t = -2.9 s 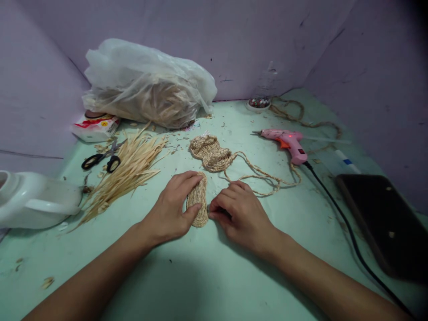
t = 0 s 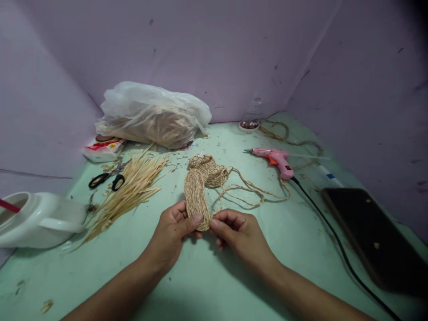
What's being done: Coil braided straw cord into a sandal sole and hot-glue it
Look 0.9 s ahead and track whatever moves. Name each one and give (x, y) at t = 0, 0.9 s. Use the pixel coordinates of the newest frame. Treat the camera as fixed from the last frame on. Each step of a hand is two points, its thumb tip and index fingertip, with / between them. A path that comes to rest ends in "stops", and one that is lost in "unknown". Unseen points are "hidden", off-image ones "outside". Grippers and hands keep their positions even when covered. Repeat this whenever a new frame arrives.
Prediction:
right hand: (206, 219)/(210, 227) (280, 171)/(284, 176)

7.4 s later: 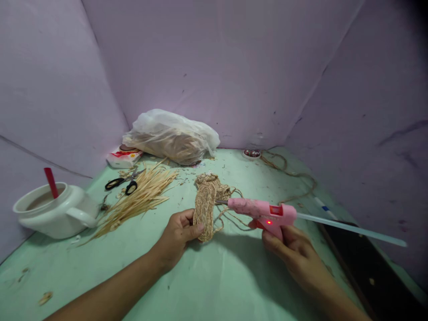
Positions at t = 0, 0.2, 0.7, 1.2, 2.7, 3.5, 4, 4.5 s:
oval coiled straw sole: (204, 212) (204, 212) (204, 212) (204, 212) (206, 215) (207, 218) stops
pink hot glue gun: (267, 215) (271, 215) (266, 218) (266, 218) (272, 215) (275, 214) stops
left hand: (210, 227)/(211, 223) (208, 227)/(209, 223) (208, 226)/(211, 222) (209, 226)/(212, 222) (211, 229)/(211, 227) (212, 231)/(213, 228) (211, 234)/(211, 232) (212, 235)/(212, 233)

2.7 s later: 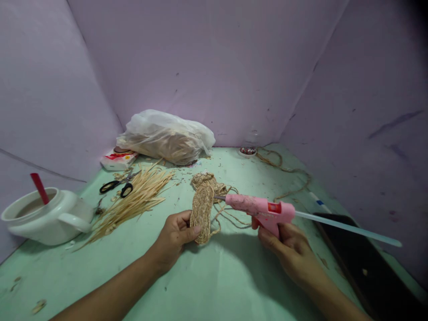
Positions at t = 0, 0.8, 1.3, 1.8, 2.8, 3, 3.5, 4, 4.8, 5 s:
oval coiled straw sole: (201, 215) (203, 217) (204, 219) (205, 219) (203, 214) (202, 212) (197, 231) (198, 225) stops
pink hot glue gun: (266, 212) (268, 210) (270, 209) (271, 209) (262, 184) stops
braided straw cord: (231, 218) (231, 218) (231, 218) (231, 218) (231, 218) (231, 218) (231, 218) (232, 200) (230, 238) (238, 234)
left hand: (206, 229)/(206, 226) (207, 231)/(208, 227) (206, 233)/(207, 231) (207, 234)/(207, 232) (206, 228)/(206, 224) (206, 227)/(205, 223) (194, 241)/(198, 230) (182, 248)/(191, 222) (184, 239)/(190, 228) (184, 239)/(190, 228)

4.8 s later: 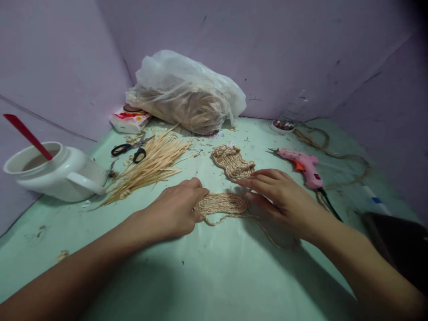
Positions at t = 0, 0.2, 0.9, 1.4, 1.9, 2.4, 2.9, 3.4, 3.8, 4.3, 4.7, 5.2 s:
braided straw cord: (262, 226) (264, 219) (268, 184) (266, 185) (265, 185) (268, 183) (267, 182) (262, 200) (271, 188) stops
left hand: (203, 216)/(209, 205) (202, 216)/(209, 205) (201, 214)/(210, 198) (200, 213)/(209, 199) (199, 214)/(209, 201) (207, 214)/(209, 205) (207, 214)/(207, 208) (206, 215)/(205, 210) (207, 213)/(208, 207) (210, 221)/(207, 207) (214, 218)/(218, 207) (215, 221)/(211, 216)
right hand: (253, 193)/(241, 189) (267, 192)/(267, 198) (216, 225)/(213, 226) (218, 219)/(222, 224) (221, 214)/(222, 216) (232, 214)/(231, 217) (255, 217)/(249, 204) (279, 230)/(291, 232) (253, 222)/(244, 221) (244, 219)/(244, 222) (252, 224)/(245, 228) (245, 229)/(242, 229)

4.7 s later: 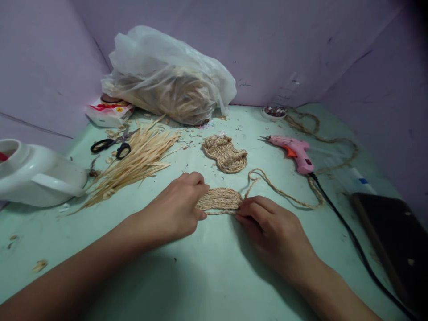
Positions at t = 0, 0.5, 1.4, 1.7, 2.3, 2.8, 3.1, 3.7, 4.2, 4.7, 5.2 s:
braided straw cord: (264, 177) (263, 179) (263, 179) (262, 177) (264, 177) (264, 177) (266, 178) (266, 178) (259, 208) (283, 208) (286, 198)
left hand: (206, 212)/(210, 200) (207, 214)/(203, 209) (209, 212)/(210, 198) (207, 211)/(209, 194) (216, 209)/(214, 198) (211, 208)/(212, 198) (215, 207)/(212, 197) (216, 205)/(213, 201) stops
right hand: (244, 215)/(238, 219) (238, 220)/(234, 220) (235, 212)/(236, 215) (234, 210)/(237, 212) (235, 207)/(237, 211) (240, 208)/(245, 208) (243, 207)/(247, 210) (244, 208)/(248, 210) (253, 211)/(239, 194) (292, 185)/(299, 192) (327, 162)/(326, 157)

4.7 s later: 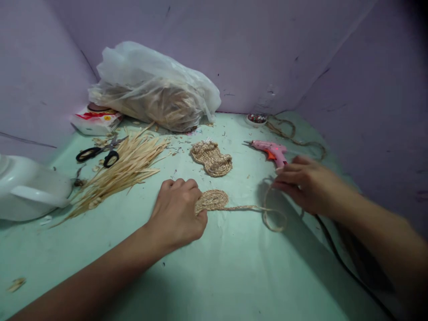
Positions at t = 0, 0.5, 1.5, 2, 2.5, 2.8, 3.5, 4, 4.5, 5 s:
oval coiled straw sole: (209, 201) (210, 201) (210, 201) (210, 200) (210, 200) (210, 201) (199, 205) stops
braided straw cord: (265, 207) (268, 197) (253, 167) (251, 163) (252, 162) (251, 162) (250, 172) stops
left hand: (204, 207)/(201, 204) (204, 208)/(202, 204) (203, 208)/(202, 204) (204, 208)/(201, 205) (204, 208)/(201, 204) (204, 208)/(201, 204) (195, 212)/(198, 200) (194, 212)/(194, 207) stops
right hand: (270, 185)/(278, 191) (299, 164)/(298, 159) (233, 199)/(232, 200) (234, 192)/(230, 195) (232, 193)/(228, 195) (238, 194)/(232, 193) (213, 210)/(198, 182) (212, 210)/(197, 185) (211, 211)/(200, 213) (209, 212)/(197, 185)

